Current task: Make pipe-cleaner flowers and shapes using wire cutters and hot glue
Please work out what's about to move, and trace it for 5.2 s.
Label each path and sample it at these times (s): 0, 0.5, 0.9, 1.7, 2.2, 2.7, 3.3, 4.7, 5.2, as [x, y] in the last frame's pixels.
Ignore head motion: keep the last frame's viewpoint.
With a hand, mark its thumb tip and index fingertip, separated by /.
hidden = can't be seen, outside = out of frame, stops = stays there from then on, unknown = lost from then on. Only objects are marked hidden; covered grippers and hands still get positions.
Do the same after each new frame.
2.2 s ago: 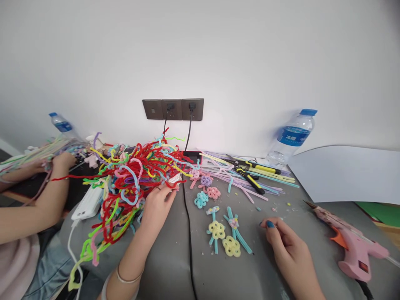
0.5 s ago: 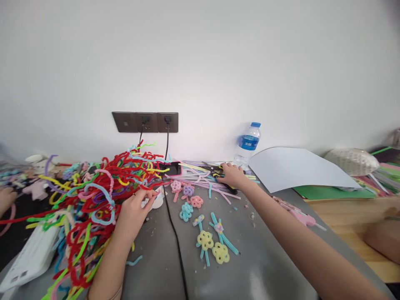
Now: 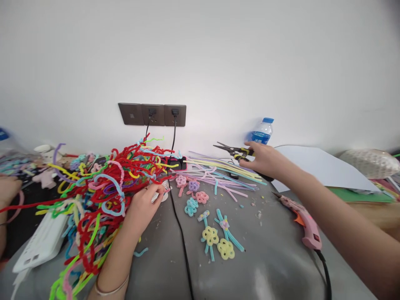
yellow and black pliers: [242, 154] [220, 185] [196, 217] [187, 229] [187, 238] [185, 239] [222, 240] [291, 238] [290, 274]
tiny pink pipe-cleaner piece: hidden hidden hidden [165, 192] [166, 196] [167, 195] hidden [228, 197] [248, 211]
left hand: [160, 192]/[161, 195] [161, 193]/[158, 197] [162, 191]/[153, 198] [161, 196]/[152, 198] [163, 199]/[154, 200] [164, 199]/[155, 200] [164, 199]/[170, 197] [226, 198]/[223, 197] [245, 212]/[240, 213]

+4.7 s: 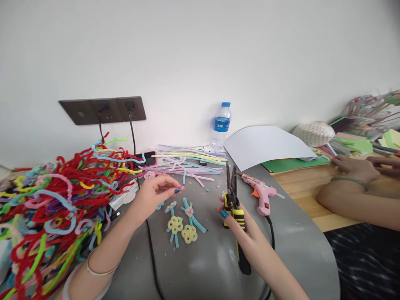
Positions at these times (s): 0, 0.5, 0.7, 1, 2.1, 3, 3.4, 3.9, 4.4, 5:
yellow and black pliers: [234, 215] [236, 245] [231, 248] [229, 246] [232, 238] [226, 241] [226, 240] [233, 233] [237, 216] [192, 156]
tiny pink pipe-cleaner piece: [182, 188] [202, 198] [205, 202] [204, 204] [202, 200] [202, 200] [202, 200] [189, 188] [178, 181] hidden
left hand: [179, 190]/[179, 189] [199, 199]/[196, 201] [200, 204]/[199, 203] [201, 206]/[197, 200] [196, 200]/[200, 201] [196, 200]/[200, 203] [196, 199]/[200, 203] [184, 188]/[187, 190] [174, 182]/[176, 183] [181, 187]/[185, 189]
right hand: [223, 212]/[219, 209] [227, 249]/[221, 237] [221, 256]/[216, 244] [221, 253]/[220, 250] [226, 247]/[219, 242] [220, 254]/[218, 249] [221, 252]/[224, 252] [225, 241]/[223, 241] [232, 216]/[225, 218] [191, 162]/[195, 155]

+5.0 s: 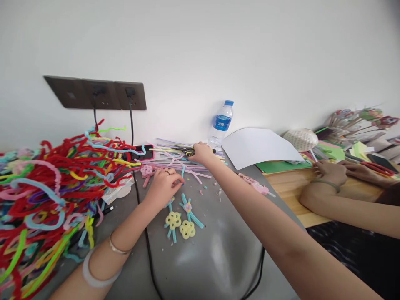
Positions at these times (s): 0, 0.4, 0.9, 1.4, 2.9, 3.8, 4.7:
yellow and black pliers: [191, 152] [196, 158] stops
tiny pink pipe-cleaner piece: hidden hidden [184, 182] [196, 193] [193, 188] [182, 185] hidden
left hand: [179, 183]/[183, 184] [174, 179]/[179, 180] [180, 183]/[185, 185] [191, 193]/[194, 194] [193, 190]/[196, 192] [176, 185]/[181, 186] [180, 197]/[185, 199]
right hand: [189, 158]/[194, 151] [205, 161]/[202, 163] [204, 192]/[202, 195] [201, 194]/[199, 197] [199, 192]/[195, 194] [196, 203]/[193, 207] [191, 206]/[190, 209]

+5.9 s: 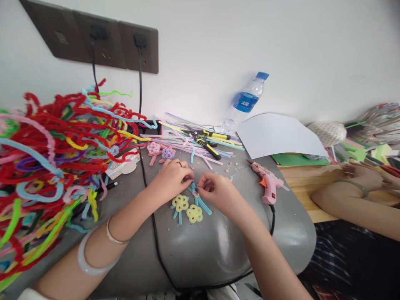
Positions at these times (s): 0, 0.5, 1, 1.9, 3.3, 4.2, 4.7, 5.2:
pink hot glue gun: [268, 180] [268, 180] [268, 180] [268, 180] [268, 180] [268, 180] [271, 182] [285, 186]
right hand: [201, 189]/[201, 192] [239, 166]/[237, 168] [235, 162]/[231, 164] [203, 192]/[199, 194] [198, 194]/[199, 195] [268, 186]/[275, 196] [267, 188]/[268, 197] [275, 196]/[269, 209]

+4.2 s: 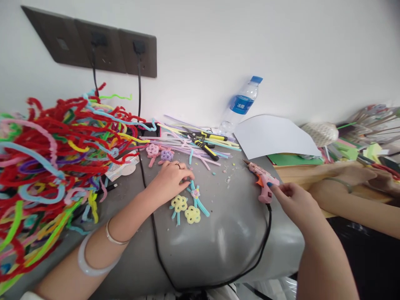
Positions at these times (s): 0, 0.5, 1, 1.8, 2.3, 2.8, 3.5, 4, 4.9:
pink hot glue gun: [264, 179] [268, 181] [280, 185] [234, 205] [234, 206] [262, 194] [270, 185] stops
left hand: [186, 180]/[192, 182] [186, 178]/[189, 182] [186, 177]/[189, 180] [186, 177]/[188, 180] [186, 177]/[188, 181] [185, 177]/[188, 180] [181, 200]/[184, 194] [176, 210]/[181, 201] [184, 198]/[185, 207]
right hand: [264, 186]/[271, 195] [263, 187]/[265, 197] [270, 195]/[265, 208] [229, 215]/[241, 240] [228, 221]/[236, 237] [261, 204]/[240, 204] [262, 192]/[263, 198] [262, 197]/[274, 201] [267, 198]/[277, 208]

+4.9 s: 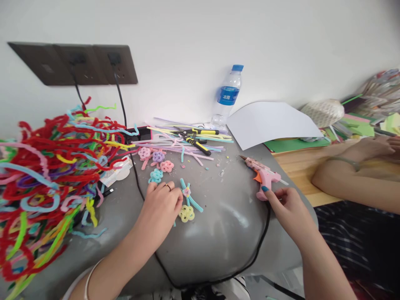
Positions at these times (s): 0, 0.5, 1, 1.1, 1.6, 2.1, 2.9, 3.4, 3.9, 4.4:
left hand: [176, 196]/[178, 205] [181, 191]/[181, 198] [183, 191]/[182, 197] [178, 190]/[179, 196] [172, 183]/[176, 185] [178, 190]/[178, 191] [175, 185]/[176, 189] [176, 187]/[176, 190] [179, 191]/[178, 194] [181, 191]/[179, 194]
right hand: [261, 187]/[274, 196] [261, 188]/[274, 197] [263, 188]/[276, 197] [263, 188]/[275, 197] [262, 189]/[276, 199] [257, 188]/[268, 198] [202, 183]/[197, 186] [209, 184]/[208, 185] [196, 196]/[195, 198] [194, 195]/[192, 196]

